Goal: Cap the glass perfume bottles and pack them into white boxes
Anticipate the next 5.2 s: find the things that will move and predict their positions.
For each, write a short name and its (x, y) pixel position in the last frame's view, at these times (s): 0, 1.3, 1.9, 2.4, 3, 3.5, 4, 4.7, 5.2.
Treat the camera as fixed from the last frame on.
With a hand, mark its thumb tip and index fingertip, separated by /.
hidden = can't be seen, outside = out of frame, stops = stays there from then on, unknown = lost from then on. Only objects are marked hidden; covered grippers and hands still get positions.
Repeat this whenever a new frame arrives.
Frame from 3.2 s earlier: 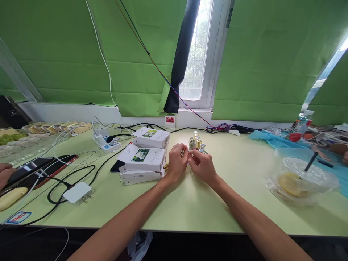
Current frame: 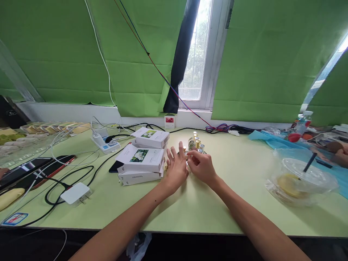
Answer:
left hand: (182, 166)/(183, 143) (174, 161)/(180, 139) (187, 147)/(190, 141) (189, 147)/(191, 145) (189, 150)/(192, 146) (189, 151)/(193, 147) (185, 144)/(184, 141) (186, 147)/(186, 144) (187, 148)/(187, 147)
right hand: (189, 158)/(186, 158) (189, 158)/(186, 159) (188, 157)/(188, 147) (191, 154)/(189, 144) (192, 153)/(189, 145) (192, 152)/(189, 146) (194, 153)/(191, 152) (192, 155)/(188, 156) (192, 155)/(187, 156)

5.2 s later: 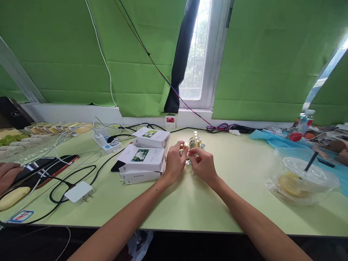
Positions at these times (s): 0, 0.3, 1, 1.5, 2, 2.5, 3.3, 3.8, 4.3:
gold bottle cap: (184, 146) (185, 147) (186, 148) (185, 148) (186, 151) (187, 152) stops
left hand: (187, 148)/(187, 146) (186, 149)/(188, 144) (186, 151)/(189, 144) (190, 154)/(187, 143) (189, 159)/(188, 158) (189, 159)/(190, 160) (193, 159)/(191, 160) stops
right hand: (192, 154)/(188, 155) (192, 155)/(188, 155) (192, 155)/(188, 155) (194, 153)/(190, 152) (189, 154)/(183, 145) (188, 155)/(184, 147) stops

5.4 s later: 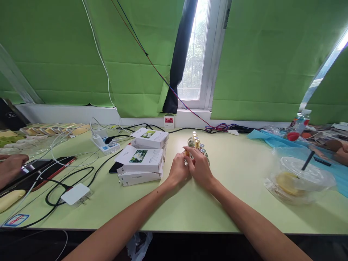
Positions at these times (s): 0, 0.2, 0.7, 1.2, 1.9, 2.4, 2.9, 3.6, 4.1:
left hand: (191, 161)/(192, 161) (192, 160)/(191, 161) (192, 160)/(190, 158) (193, 160)/(190, 157) (194, 161)/(191, 157) (191, 160)/(190, 158) (191, 162)/(191, 156) (190, 159)/(187, 156) (187, 156)/(184, 155)

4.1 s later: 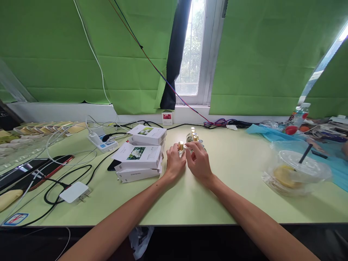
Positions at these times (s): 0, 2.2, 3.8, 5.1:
small glass perfume bottle: (181, 151) (191, 153) (184, 149) hidden
gold bottle cap: (181, 146) (191, 145) (183, 142) hidden
white box with green picture: (138, 154) (138, 154) (139, 155) (175, 142)
left hand: (185, 152)/(183, 151) (185, 141)/(184, 138) (202, 180)/(202, 183) unknown
right hand: (188, 149)/(183, 147) (202, 133)/(193, 134) (144, 166)/(146, 156) (174, 158)/(182, 133)

